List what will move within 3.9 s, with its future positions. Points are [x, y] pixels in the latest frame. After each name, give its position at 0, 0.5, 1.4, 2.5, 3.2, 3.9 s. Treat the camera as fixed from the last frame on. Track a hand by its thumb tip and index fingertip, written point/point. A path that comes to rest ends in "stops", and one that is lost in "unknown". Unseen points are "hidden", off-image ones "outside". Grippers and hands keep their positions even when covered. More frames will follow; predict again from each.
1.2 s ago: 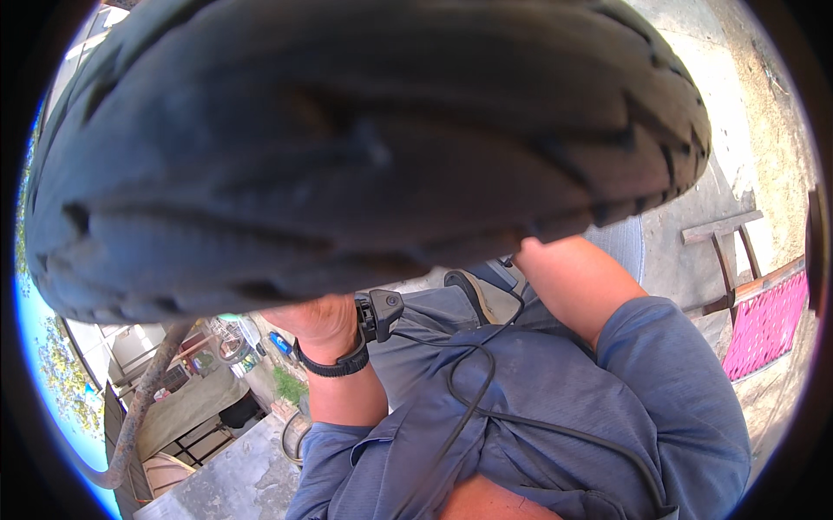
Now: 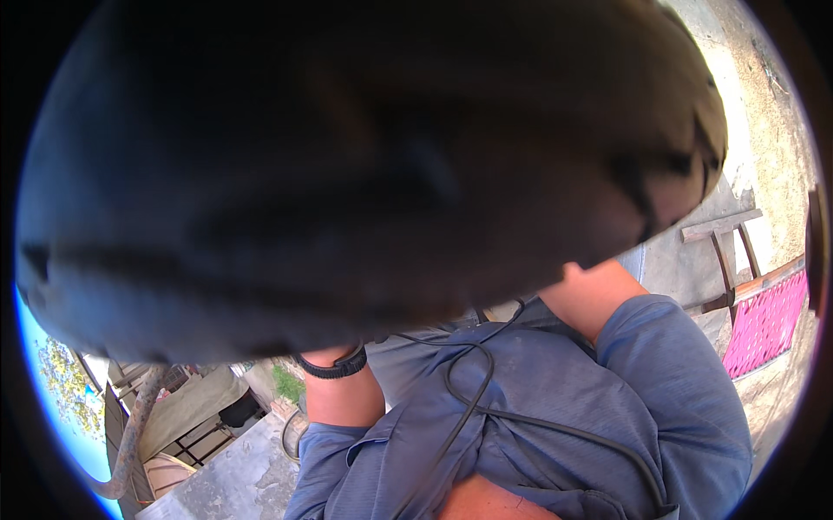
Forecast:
rusty bent metal bicycle stand: [148, 393] [154, 386] hidden [169, 361] [176, 343] [196, 354]
right hand: [384, 179]/[378, 164] [385, 190]/[381, 174] [380, 188]/[388, 181] [371, 190]/[369, 162] [384, 185]/[388, 181] [399, 183]/[400, 181]

